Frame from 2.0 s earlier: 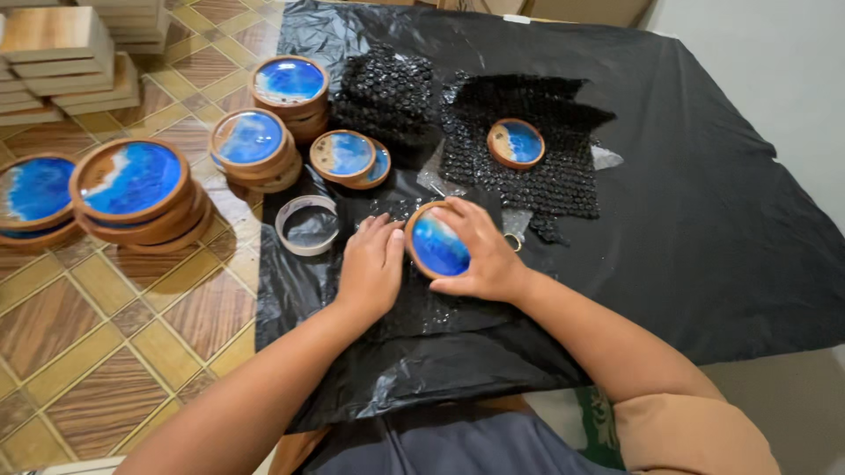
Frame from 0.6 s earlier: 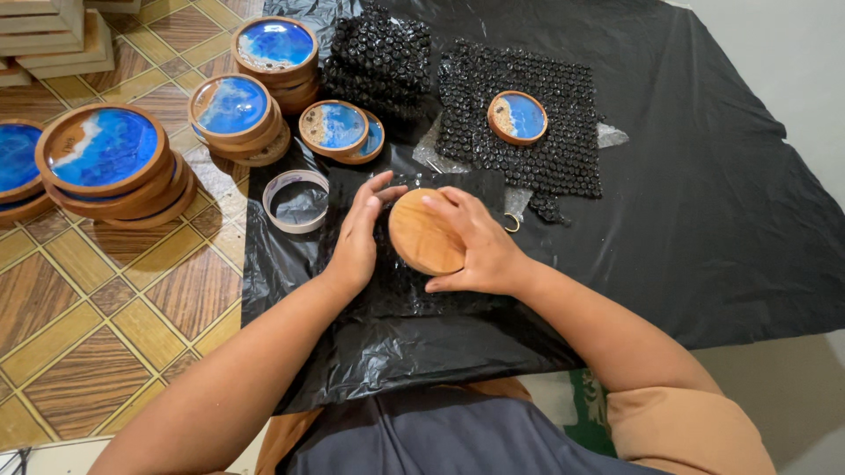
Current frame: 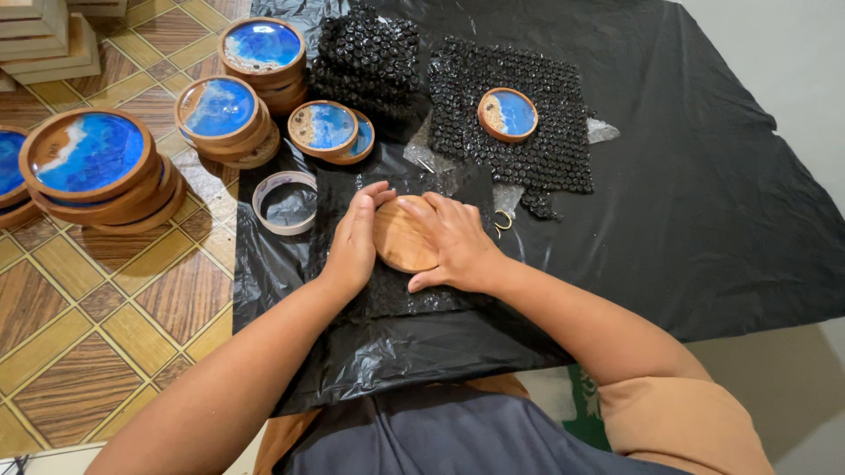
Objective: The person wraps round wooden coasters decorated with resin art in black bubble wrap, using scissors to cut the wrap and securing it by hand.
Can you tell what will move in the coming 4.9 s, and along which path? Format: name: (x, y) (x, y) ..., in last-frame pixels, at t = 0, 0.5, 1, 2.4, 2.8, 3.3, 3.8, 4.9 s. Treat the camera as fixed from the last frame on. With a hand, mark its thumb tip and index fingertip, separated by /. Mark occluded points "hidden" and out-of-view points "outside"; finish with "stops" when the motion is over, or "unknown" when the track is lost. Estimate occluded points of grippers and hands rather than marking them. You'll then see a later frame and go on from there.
round wooden coaster with blue resin: (408, 234) (417, 236) (417, 237) (422, 266) (425, 267) (424, 268) hidden (401, 261)
black bubble wrap sheet: (407, 257) (407, 257) (413, 252) (415, 252) (423, 249) (419, 249) (419, 251) (413, 261)
left hand: (364, 202)/(388, 186) (429, 275)/(413, 202) (428, 277)/(410, 202) (419, 254)/(410, 219) (420, 255)/(411, 219) (418, 257)/(411, 220) (410, 262)/(402, 234) (396, 236)/(399, 201)
right hand: (408, 298)/(401, 201) (470, 193)/(483, 159) (470, 190)/(485, 184) (446, 244)/(434, 241) (483, 259)/(475, 232) (451, 239)/(450, 224) (428, 226)/(431, 220) (420, 240)/(406, 213)

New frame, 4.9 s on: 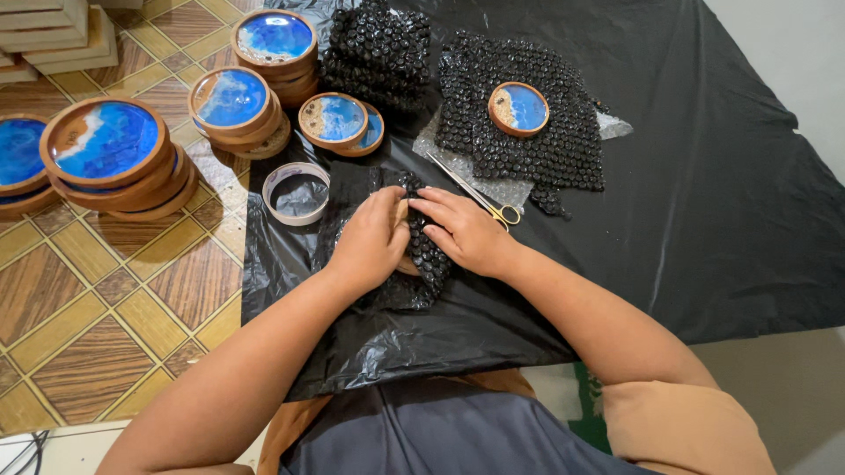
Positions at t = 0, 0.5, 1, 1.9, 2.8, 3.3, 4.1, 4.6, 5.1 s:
round wooden coaster with blue resin: (405, 251) (402, 245) (396, 237) (400, 241) (407, 264) (406, 268) (423, 256) (417, 251) (425, 255)
left hand: (402, 226)/(405, 191) (395, 259)/(407, 176) (344, 196)/(325, 151) (385, 201)/(383, 194) (408, 233)/(409, 228) (407, 247)/(409, 247) (402, 255)/(420, 246) (406, 223)/(408, 219) (423, 241)/(413, 248)
right hand: (425, 230)/(412, 203) (426, 234)/(407, 202) (421, 237)/(400, 211) (418, 241)/(415, 191) (419, 251)/(424, 222) (441, 222)/(440, 218) (439, 227)/(435, 222) (439, 227)/(428, 221) (440, 225)/(417, 212)

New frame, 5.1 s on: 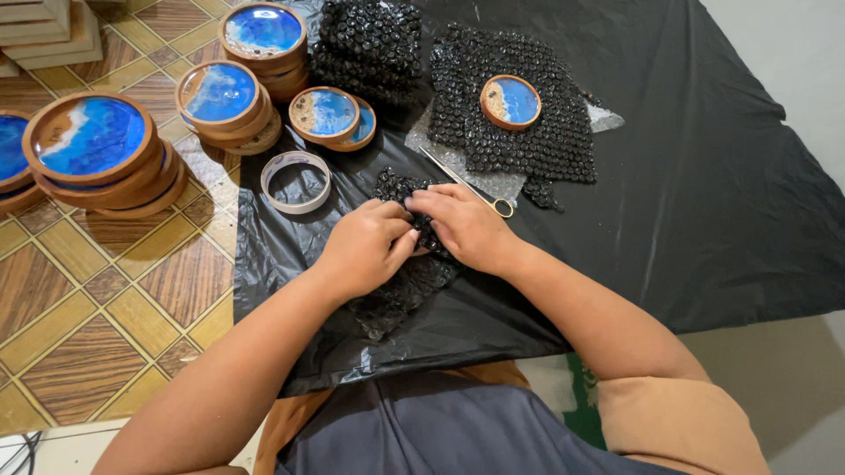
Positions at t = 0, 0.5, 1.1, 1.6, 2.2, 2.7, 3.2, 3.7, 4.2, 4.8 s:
black bubble wrap sheet: (415, 259) (412, 261) (414, 247) (418, 241) (420, 226) (419, 225) (420, 224) (410, 221) (421, 225) (417, 230)
left hand: (416, 236)/(407, 242) (401, 235)/(406, 226) (403, 242)/(413, 233) (403, 214)/(401, 234) (404, 219)/(398, 214) (402, 214)/(396, 212) (395, 211)/(397, 186) (395, 212)/(396, 169) (414, 221)/(414, 196) (415, 223)/(413, 201)
right hand: (434, 220)/(410, 206) (433, 222)/(416, 213) (403, 328)/(389, 308) (429, 223)/(424, 215) (435, 205)/(432, 187) (439, 279)/(457, 244) (443, 243)/(458, 251) (421, 229)/(416, 204) (425, 232)/(419, 197) (420, 225)/(412, 201)

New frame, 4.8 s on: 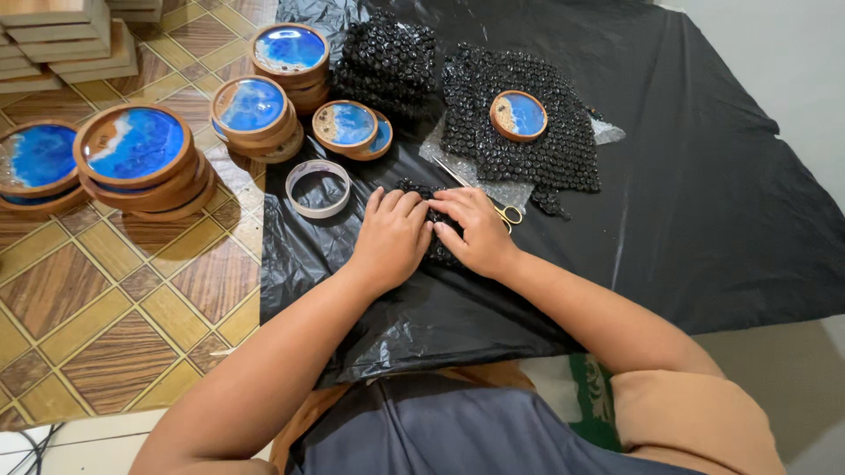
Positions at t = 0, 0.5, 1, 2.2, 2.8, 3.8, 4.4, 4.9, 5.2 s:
black bubble wrap sheet: (432, 232) (420, 220) (425, 219) (446, 232) (450, 236) (450, 235) (448, 227) stops
white tape roll: (318, 187) (314, 185) (377, 140) (414, 181) (419, 183) (417, 186) stops
left hand: (430, 225)/(428, 205) (370, 201)/(362, 187) (394, 180)/(389, 189) (429, 210)/(427, 206) (437, 214)/(436, 206) (430, 217)/(446, 178) (424, 211)/(424, 192) (421, 211)/(435, 189) (422, 210)/(442, 179)
right hand: (435, 227)/(428, 204) (432, 225)/(426, 202) (436, 227)/(431, 202) (449, 203)/(453, 195) (454, 198)/(456, 196) (458, 200)/(462, 196) (499, 221)/(501, 202) (498, 220)/(503, 211) (503, 216)/(504, 208)

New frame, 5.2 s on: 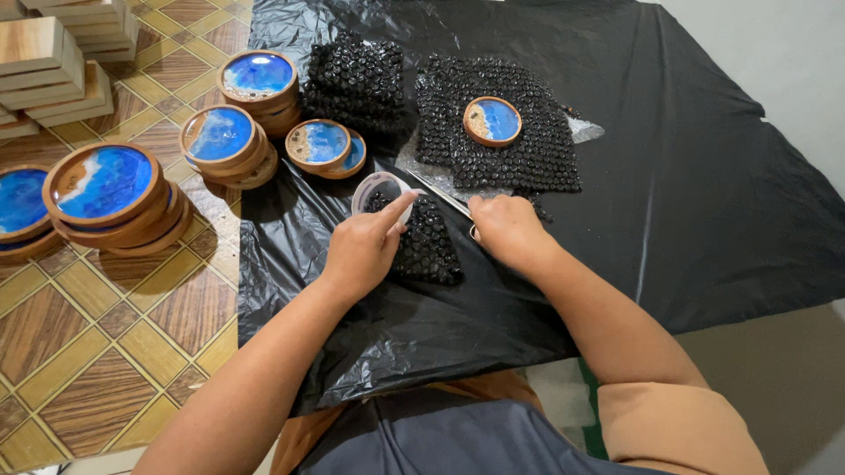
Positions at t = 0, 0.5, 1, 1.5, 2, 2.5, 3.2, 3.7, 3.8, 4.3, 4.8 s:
gold-handled scissors: (449, 201) (450, 190) (453, 181) (449, 198) (451, 197) (450, 197) (451, 197) (455, 198) (455, 198) (441, 202) (438, 201)
left hand: (395, 226)/(411, 194) (395, 226)/(403, 203) (388, 222)/(403, 184) (386, 217)/(395, 176) (384, 216)/(393, 178) (383, 214)/(392, 176) (384, 215)/(393, 175) (382, 216)/(392, 177) (381, 215)/(391, 176) (379, 214)/(387, 174) (378, 213)/(384, 174)
right hand: (483, 225)/(484, 217) (479, 230)/(489, 214) (467, 240)/(478, 204) (484, 245)/(481, 210) (481, 238)/(478, 212) (476, 244)/(478, 215) (486, 256)/(489, 221) (485, 256)/(490, 221) (484, 256)/(489, 220) (470, 255)/(476, 221) (464, 253)/(472, 223)

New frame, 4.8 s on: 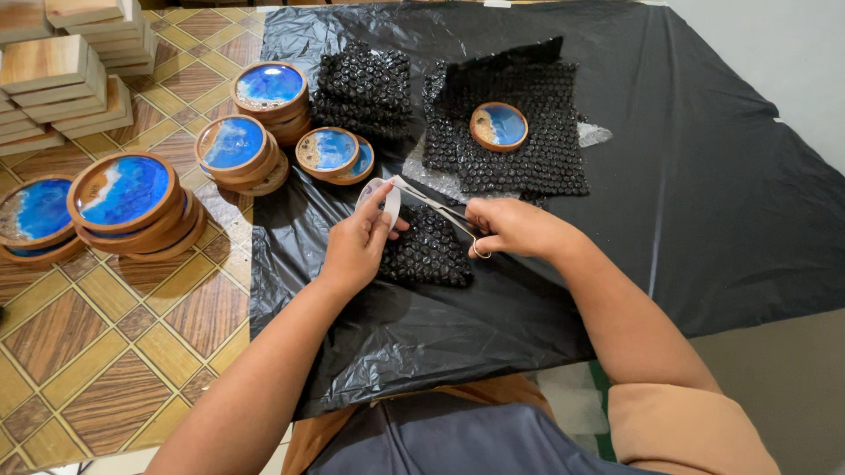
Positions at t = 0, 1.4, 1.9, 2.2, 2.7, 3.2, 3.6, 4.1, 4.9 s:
white tape roll: (378, 205) (379, 205) (379, 204) (357, 188) (287, 222) stops
gold-handled scissors: (438, 206) (441, 205) (439, 187) (433, 187) (432, 183) (422, 197) (418, 203) (450, 195) (457, 204)
small piece of white tape: hidden (401, 177) (406, 148) (398, 148) (391, 161) (376, 197) (375, 205) (353, 197) (420, 243)
left hand: (383, 218)/(389, 180) (384, 219)/(391, 181) (386, 221)/(394, 184) (366, 210)/(370, 177) (332, 218)/(328, 219) (364, 202)/(364, 193) (362, 201)/(361, 203) (342, 195)/(343, 199) (413, 240)/(411, 235)
right hand: (469, 257)/(476, 228) (475, 245)/(476, 229) (465, 234)/(468, 220) (454, 235)/(464, 220) (469, 207)/(477, 199) (470, 198)/(470, 191) (465, 200)/(471, 198) (483, 219)/(485, 201) (439, 234)/(430, 253)

